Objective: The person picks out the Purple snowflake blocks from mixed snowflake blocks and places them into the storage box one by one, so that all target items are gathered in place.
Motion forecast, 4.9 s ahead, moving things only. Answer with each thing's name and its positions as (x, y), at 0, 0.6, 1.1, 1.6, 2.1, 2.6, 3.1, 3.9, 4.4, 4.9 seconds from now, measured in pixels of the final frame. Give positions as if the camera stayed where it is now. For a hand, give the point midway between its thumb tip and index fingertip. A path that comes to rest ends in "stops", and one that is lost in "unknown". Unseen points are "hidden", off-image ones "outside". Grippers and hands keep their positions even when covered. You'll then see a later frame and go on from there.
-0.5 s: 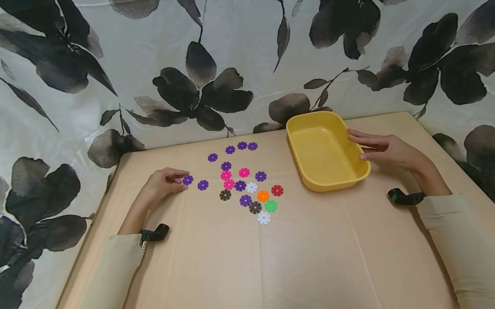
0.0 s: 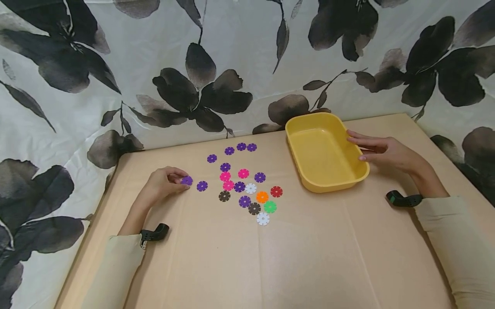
purple snowflake block: (186, 181) (194, 173) (207, 169) (218, 164) (232, 160) (251, 156) (264, 154) (277, 152) (289, 150) (304, 154)
left hand: (184, 182) (192, 175) (205, 170) (216, 166) (231, 161) (251, 156) (264, 153) (278, 152) (291, 149) (305, 154)

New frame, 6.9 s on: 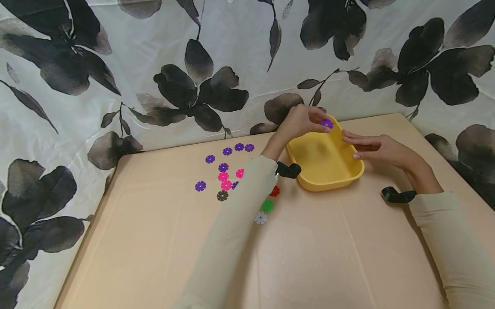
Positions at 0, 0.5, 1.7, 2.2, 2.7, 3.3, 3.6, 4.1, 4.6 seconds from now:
purple snowflake block: (326, 124) (318, 129) (324, 133) (322, 141) stops
left hand: (328, 125) (319, 129) (326, 134) (325, 135) (324, 136) (298, 154) (276, 163) (244, 176) (216, 183)

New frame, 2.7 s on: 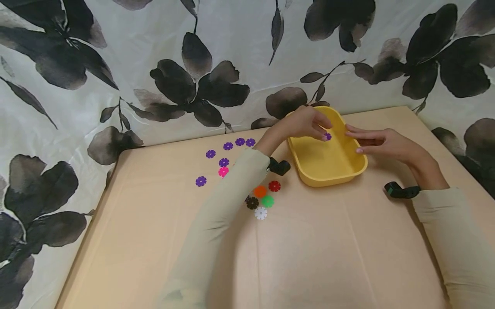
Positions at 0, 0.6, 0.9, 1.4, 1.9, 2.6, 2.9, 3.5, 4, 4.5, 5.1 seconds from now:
left hand: (328, 133) (301, 151) (278, 161) (245, 174) (217, 181) (196, 182) (195, 181) (197, 181) (197, 183) (199, 180) (203, 175)

